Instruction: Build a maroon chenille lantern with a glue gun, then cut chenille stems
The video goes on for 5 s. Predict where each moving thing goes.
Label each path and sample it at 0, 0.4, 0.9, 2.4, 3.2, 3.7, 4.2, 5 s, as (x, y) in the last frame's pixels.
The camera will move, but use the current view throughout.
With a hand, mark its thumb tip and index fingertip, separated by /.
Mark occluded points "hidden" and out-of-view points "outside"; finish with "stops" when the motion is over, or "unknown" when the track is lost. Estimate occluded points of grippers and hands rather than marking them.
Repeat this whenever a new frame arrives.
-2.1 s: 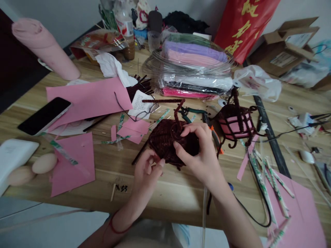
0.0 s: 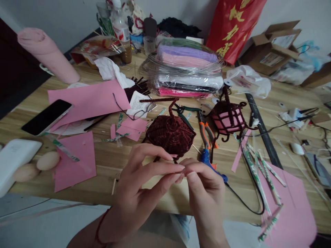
left hand: (168, 172)/(183, 169) (177, 174)/(190, 176) (174, 182)/(186, 175) (174, 167)/(183, 169) (153, 169)/(155, 180) (172, 169)/(185, 157) (187, 175)/(190, 175) unknown
right hand: (185, 173)/(181, 177) (183, 177)/(184, 179) (188, 180)/(186, 177) (182, 171)/(180, 173) (177, 171)/(171, 185) (185, 165)/(192, 210) (188, 171)/(206, 223) (177, 170)/(195, 206)

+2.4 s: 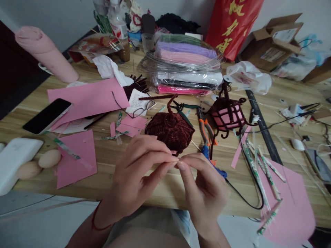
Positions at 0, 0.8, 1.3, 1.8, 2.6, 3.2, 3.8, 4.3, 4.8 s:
left hand: (172, 162)/(180, 163) (151, 164)/(153, 174) (169, 163)/(181, 151) (183, 168)/(187, 168) unknown
right hand: (180, 165)/(177, 167) (174, 165)/(169, 179) (182, 158)/(189, 202) (184, 164)/(202, 215) (175, 164)/(193, 199) (164, 175)/(182, 204) (162, 173)/(174, 210) (168, 172)/(182, 216) (162, 174)/(185, 209)

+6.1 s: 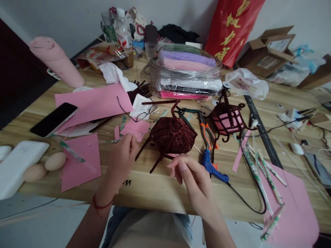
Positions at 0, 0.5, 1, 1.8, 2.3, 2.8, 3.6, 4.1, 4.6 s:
maroon chenille lantern with woven roof: (173, 136) (173, 136) (171, 137) (165, 136) stops
blue hot glue gun: (210, 167) (210, 167) (210, 167) (208, 165) (236, 162) (225, 158) (198, 149) (199, 153) (204, 161)
short maroon chenille stem: (142, 148) (144, 142) (138, 166) (137, 154) (134, 150) (130, 142) (134, 146) stops
left hand: (136, 141)/(135, 149) (138, 150)/(138, 154) (135, 174)/(132, 155) (132, 165)/(130, 163) (133, 160)/(130, 161) (132, 153)/(128, 154) (132, 158)/(131, 158) (134, 158)/(132, 158) (135, 159)/(134, 159)
right hand: (178, 164)/(167, 168) (186, 169)/(176, 173) (181, 152)/(188, 138) (214, 172)/(210, 157) (223, 164)/(237, 154) unknown

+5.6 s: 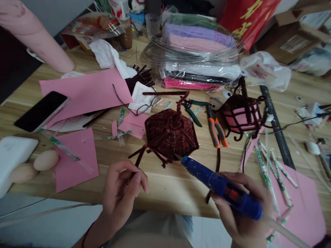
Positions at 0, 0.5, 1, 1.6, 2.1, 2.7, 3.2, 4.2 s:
blue hot glue gun: (221, 187) (223, 193) (224, 209) (214, 160) (233, 171) stops
short maroon chenille stem: (139, 160) (138, 164) (140, 164) (158, 173) (180, 185) (173, 168) (172, 162) (173, 160)
left hand: (138, 173)/(136, 172) (136, 177)/(134, 178) (139, 177)/(137, 177) (149, 182)/(145, 192) (167, 196)/(174, 199) (165, 184)/(171, 194) (173, 173)/(178, 186) (177, 169)/(182, 186)
right hand: (209, 189)/(218, 180) (211, 197)/(228, 185) (213, 209)/(220, 202) (221, 170)/(216, 153) (188, 184)/(188, 184) (201, 150)/(199, 134) (175, 143)/(181, 126) (177, 136)/(182, 127)

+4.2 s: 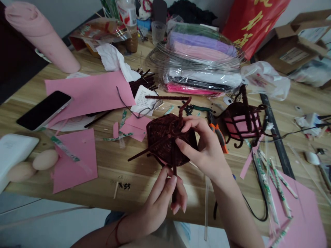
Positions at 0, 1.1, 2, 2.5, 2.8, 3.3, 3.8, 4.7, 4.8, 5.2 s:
short maroon chenille stem: (174, 165) (176, 168) (175, 169) (175, 170) (175, 169) (174, 169) (173, 170) (177, 181) stops
left hand: (178, 175)/(181, 192) (175, 175)/(177, 186) (175, 174)/(178, 184) (175, 175)/(177, 183) (176, 174)/(180, 182) (175, 173)/(179, 183) (175, 174)/(178, 183) (150, 161)/(161, 149) (151, 157)/(164, 142) (154, 153)/(165, 136)
right hand: (179, 142)/(184, 133) (179, 149)/(185, 134) (178, 159)/(183, 133) (178, 162)/(182, 133) (177, 151)/(183, 134) (177, 140)/(183, 135) (179, 142)/(184, 135) (176, 149)/(187, 132) (177, 148)/(189, 130) (171, 138)/(186, 125)

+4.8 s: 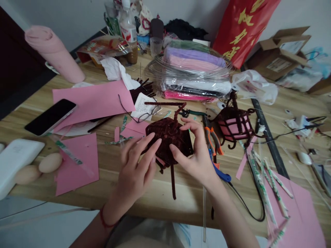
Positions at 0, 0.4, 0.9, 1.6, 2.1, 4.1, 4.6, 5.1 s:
maroon chenille lantern with woven roof: (169, 141) (168, 139) (167, 139) (167, 139) (157, 142) stops
long maroon chenille stem: (164, 103) (164, 103) (164, 103) (164, 103) (164, 103) (171, 98) (182, 115) (201, 127)
left hand: (150, 156)/(161, 142) (153, 153)/(162, 137) (152, 155)/(162, 141) (152, 154)/(163, 139) (142, 162)/(152, 158) unknown
right hand: (173, 147)/(182, 131) (167, 139)/(180, 127) (167, 139)/(178, 127) (168, 138)/(179, 128) (200, 143)/(190, 133) (173, 100)/(169, 100) (180, 126)/(178, 127) (219, 139)/(217, 137)

